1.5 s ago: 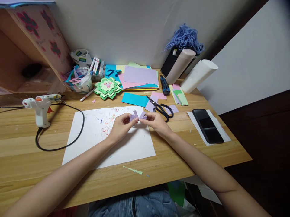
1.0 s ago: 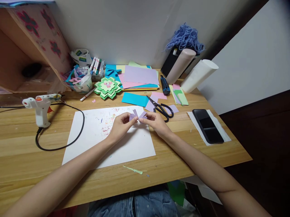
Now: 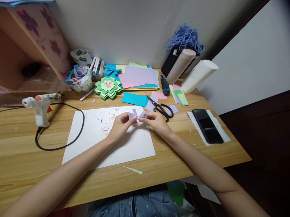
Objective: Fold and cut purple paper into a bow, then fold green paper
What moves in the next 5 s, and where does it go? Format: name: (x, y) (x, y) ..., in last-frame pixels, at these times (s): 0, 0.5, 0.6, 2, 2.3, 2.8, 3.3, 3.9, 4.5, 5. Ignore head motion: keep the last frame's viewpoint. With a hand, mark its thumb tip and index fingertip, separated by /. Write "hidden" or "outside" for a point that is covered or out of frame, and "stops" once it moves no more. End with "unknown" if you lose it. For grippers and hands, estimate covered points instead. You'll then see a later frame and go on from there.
purple paper bow: (138, 116) (138, 116) (138, 115) (133, 115) (134, 116) (135, 117) (136, 121) (138, 121) (136, 117) (128, 109)
left hand: (137, 117)/(136, 121) (137, 118)/(136, 121) (138, 118)/(136, 121) (136, 118)/(135, 121) (138, 118)/(135, 121) (139, 120)/(137, 123) (139, 123)/(137, 124) (138, 122)/(135, 123) (137, 117)/(137, 121) (128, 109)/(130, 115)
right hand: (140, 119)/(140, 121) (140, 120)/(140, 121) (140, 120)/(140, 121) (137, 121)/(140, 125) (136, 122)/(138, 127) (138, 120)/(137, 130) (140, 119)/(140, 121) (140, 118)/(140, 118) (141, 115)/(140, 118) (150, 106)/(150, 114)

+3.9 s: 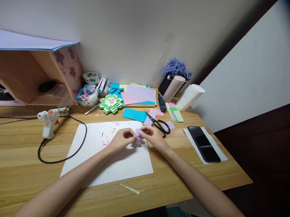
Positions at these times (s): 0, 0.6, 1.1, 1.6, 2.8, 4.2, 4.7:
purple paper bow: (138, 136) (136, 132) (129, 124) (129, 126) hidden (112, 107) (119, 126)
blue paper bow: (117, 90) (117, 90) (117, 90) (117, 90) (117, 90) (119, 109) (120, 100)
left hand: (138, 137)/(135, 138) (137, 132)/(137, 136) (129, 124)/(130, 130) (131, 125)/(132, 130) unknown
right hand: (139, 133)/(139, 133) (140, 130)/(140, 133) (149, 122)/(149, 129) (157, 116)/(150, 112) unknown

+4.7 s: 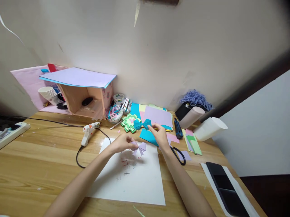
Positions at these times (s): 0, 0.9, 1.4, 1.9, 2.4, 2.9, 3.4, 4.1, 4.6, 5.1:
purple paper bow: (139, 147) (135, 146) (135, 146) (135, 146) (135, 146) (135, 146) (135, 146) (135, 146) (135, 146) (132, 145)
blue paper bow: (143, 125) (70, 130) (64, 131) (76, 134) (81, 136) (81, 135) (81, 135) (59, 134) (46, 139) (109, 134)
white hot glue gun: (89, 131) (89, 131) (93, 132) (97, 143) (97, 143) (97, 142) (97, 142) (96, 139) (69, 141) (70, 138)
left hand: (138, 146)/(135, 147) (65, 134)/(65, 134) (59, 135)/(61, 135) (71, 136)/(74, 135) (76, 136)/(79, 137) (77, 136)/(80, 137) (77, 136)/(80, 137) (52, 136)/(54, 137) (35, 143)/(40, 142) (104, 133)/(106, 134)
right hand: (148, 126)/(149, 129) (102, 135)/(103, 134) (89, 137)/(90, 138) (93, 150)/(93, 156) (93, 149)/(93, 154) (94, 149)/(95, 158) (94, 150)/(95, 159) (92, 144)/(90, 148) (66, 144)/(66, 143) (132, 142)/(131, 145)

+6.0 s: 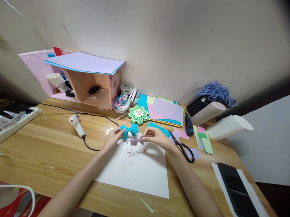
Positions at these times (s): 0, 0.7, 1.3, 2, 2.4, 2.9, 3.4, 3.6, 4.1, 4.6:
purple paper bow: (137, 141) (135, 136) (135, 136) (133, 137) (132, 137) (132, 137) (132, 139) (131, 141) (132, 140) (133, 138)
blue paper bow: (130, 130) (132, 134) (133, 136) stops
left hand: (126, 130)/(126, 132) (131, 134)/(132, 136) (129, 132)/(131, 135) (133, 137)/(129, 132) (133, 137)/(128, 132) (133, 137)/(128, 134) (131, 140)/(126, 136) (130, 143)/(125, 140) (131, 142)/(124, 138) (133, 138)/(126, 133)
right hand: (142, 139)/(145, 137) (139, 133)/(142, 133) (138, 132)/(143, 132) (136, 135)/(139, 135) (138, 135)/(139, 135) (138, 135)/(138, 137) (138, 139)/(137, 139) (139, 140)/(137, 141) (135, 143)/(142, 130) (135, 137)/(137, 138)

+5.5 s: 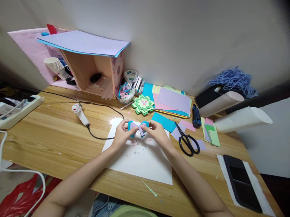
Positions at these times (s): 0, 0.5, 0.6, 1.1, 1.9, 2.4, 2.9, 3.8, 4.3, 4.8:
purple paper bow: (138, 128) (139, 128) (139, 128) (140, 128) (141, 128) (144, 127) (176, 103) (209, 130) (205, 133) (208, 130)
blue paper bow: (138, 127) (138, 127) (139, 127) (140, 128) (141, 128) (145, 127) (179, 103) (213, 132) (209, 134) (212, 132)
left hand: (139, 127)/(131, 123) (139, 128)/(132, 123) (139, 128)/(133, 124) (137, 125)/(138, 129) (141, 132)/(139, 128) (142, 130)/(141, 127) (141, 129)/(141, 128) (147, 132)/(147, 132) (154, 135)/(155, 135) (152, 135)/(154, 136)
right hand: (142, 126)/(144, 129) (141, 128)/(143, 127) (141, 127)/(144, 129) (143, 128)/(145, 131) (143, 127)/(145, 129) (144, 125)/(146, 128) (176, 103)/(175, 104) (208, 130)/(207, 129) (204, 131)/(206, 127) (200, 132)/(201, 131)

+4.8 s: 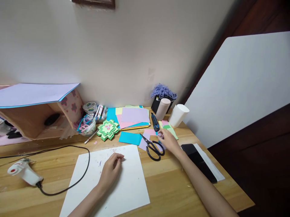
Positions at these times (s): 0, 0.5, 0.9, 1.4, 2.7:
green layered paper flower: (108, 129) (108, 129) (108, 129) (110, 131) (116, 152)
left hand: (119, 159)/(123, 159) (116, 141)/(117, 133) (109, 134)/(101, 129) unknown
right hand: (158, 137)/(159, 135) (150, 140)/(149, 137) (126, 134)/(127, 134) (117, 135)/(118, 136) (131, 119)/(131, 123)

